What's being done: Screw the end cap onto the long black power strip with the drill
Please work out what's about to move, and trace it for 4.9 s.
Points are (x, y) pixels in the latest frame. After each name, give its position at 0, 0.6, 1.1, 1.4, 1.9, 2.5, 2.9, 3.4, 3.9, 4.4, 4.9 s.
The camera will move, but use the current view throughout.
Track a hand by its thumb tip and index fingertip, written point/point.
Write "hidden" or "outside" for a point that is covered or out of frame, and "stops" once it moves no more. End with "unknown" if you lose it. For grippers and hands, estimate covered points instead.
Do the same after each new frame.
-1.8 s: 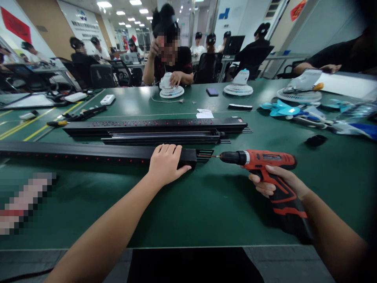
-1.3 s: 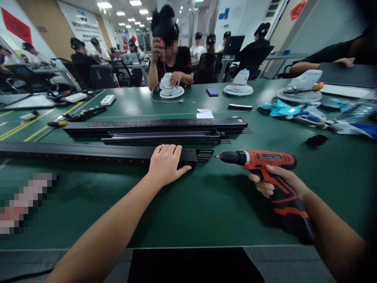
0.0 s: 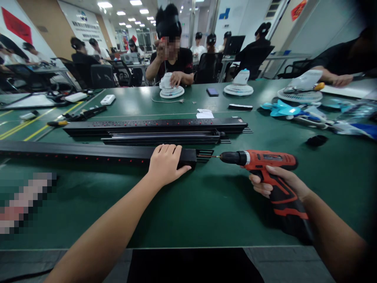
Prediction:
right hand: (266, 169)/(258, 177) (269, 170)/(250, 172) (268, 171)/(260, 178) stops

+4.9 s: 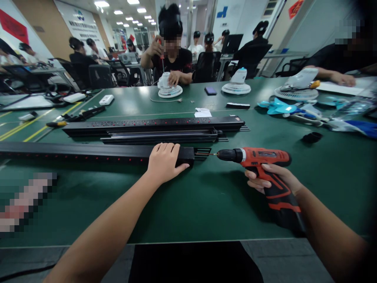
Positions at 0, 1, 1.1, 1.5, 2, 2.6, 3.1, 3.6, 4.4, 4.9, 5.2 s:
right hand: (262, 166)/(256, 175) (262, 163)/(256, 177) (262, 164)/(256, 177) (261, 164)/(257, 176) (261, 164)/(257, 176) (260, 163)/(255, 175) (260, 163)/(252, 170) stops

